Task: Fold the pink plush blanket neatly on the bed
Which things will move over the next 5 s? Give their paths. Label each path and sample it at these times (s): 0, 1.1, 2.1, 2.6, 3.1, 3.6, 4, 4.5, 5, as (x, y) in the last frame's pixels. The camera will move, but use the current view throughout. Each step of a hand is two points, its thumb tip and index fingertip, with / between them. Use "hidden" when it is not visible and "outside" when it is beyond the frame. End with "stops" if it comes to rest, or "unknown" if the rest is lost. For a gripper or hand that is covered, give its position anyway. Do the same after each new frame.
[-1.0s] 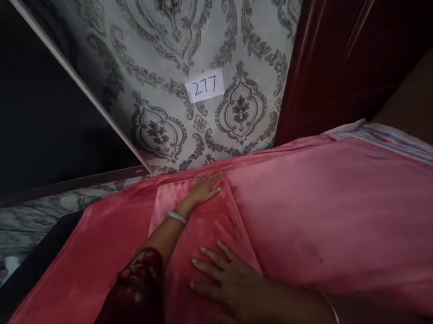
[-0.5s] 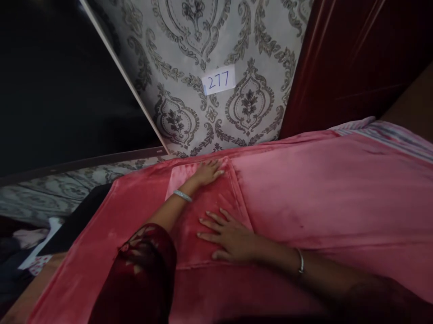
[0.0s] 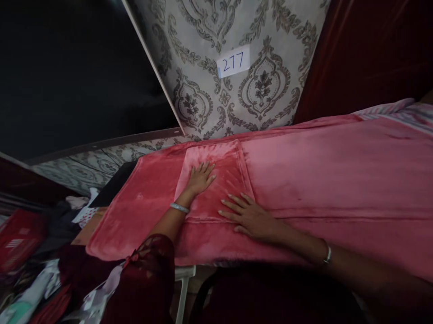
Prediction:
pink plush blanket: (277, 176) (277, 176) (277, 176) (268, 172) (261, 169) (256, 167) (257, 170) (254, 176) (265, 177)
left hand: (215, 176)/(213, 165) (238, 229)/(238, 203) (260, 167)/(261, 159) (259, 167)/(260, 159) (259, 168)/(259, 160) (260, 169)/(261, 161) (260, 169)/(262, 162) (278, 139)/(274, 140) unknown
right hand: (233, 229)/(218, 213) (274, 223)/(262, 208) outside unknown

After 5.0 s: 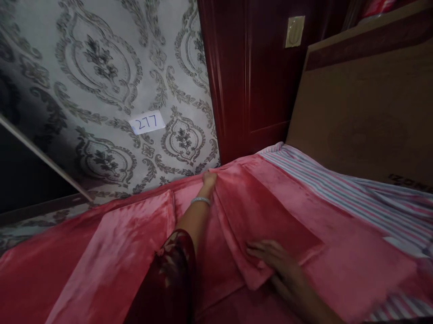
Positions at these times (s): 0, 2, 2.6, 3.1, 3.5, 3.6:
pink plush blanket: (206, 234) (193, 241) (192, 236) stops
right hand: (267, 267)/(246, 251) (226, 315)/(211, 298) (262, 282)/(249, 273) (247, 275)/(235, 266) (238, 302)/(227, 281) (234, 307)/(219, 281)

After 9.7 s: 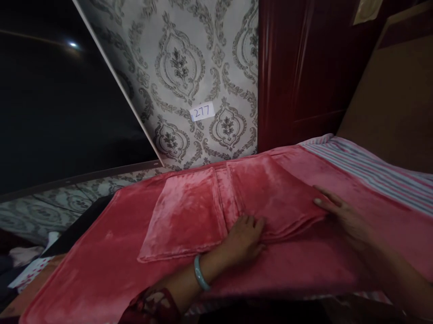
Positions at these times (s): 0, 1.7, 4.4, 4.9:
pink plush blanket: (233, 202) (185, 220) (250, 227) (273, 232)
left hand: (268, 248)/(267, 220) (163, 240)/(162, 235) (196, 242)/(203, 242) (195, 229)/(198, 230)

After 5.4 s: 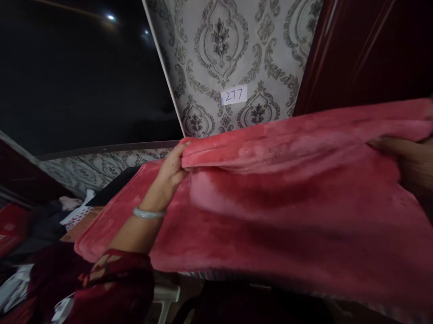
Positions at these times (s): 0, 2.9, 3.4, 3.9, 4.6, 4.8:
pink plush blanket: (294, 157) (244, 196) (247, 193) stops
left hand: (195, 144)/(190, 147) (199, 167)/(201, 171) (202, 165)/(202, 168) (204, 183)/(201, 188) (205, 191)/(201, 193) (202, 202)/(199, 198)
right hand: (365, 127)/(372, 117) (279, 161)/(280, 162) (282, 162)/(283, 160) (307, 191)/(305, 186) (314, 200)/(314, 198) (314, 202)/(314, 197)

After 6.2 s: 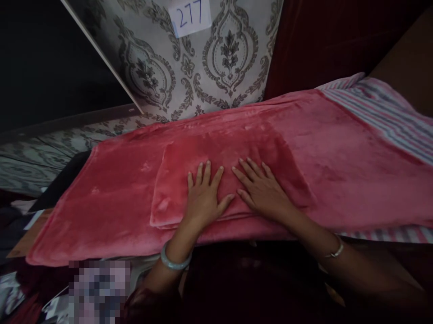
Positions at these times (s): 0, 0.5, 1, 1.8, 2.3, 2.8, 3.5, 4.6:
left hand: (234, 195)/(224, 168) (230, 197)/(222, 171) (185, 194)/(178, 176) (191, 169)/(188, 154) (196, 144)/(192, 141) (177, 144)/(173, 146) (221, 156)/(218, 144) (173, 151)/(167, 148)
right hand: (237, 188)/(230, 167) (237, 191)/(230, 173) (260, 180)/(257, 161) (247, 152)/(244, 133) (236, 134)/(239, 135) (238, 132)/(240, 132) (220, 152)/(217, 144) (253, 135)/(258, 127)

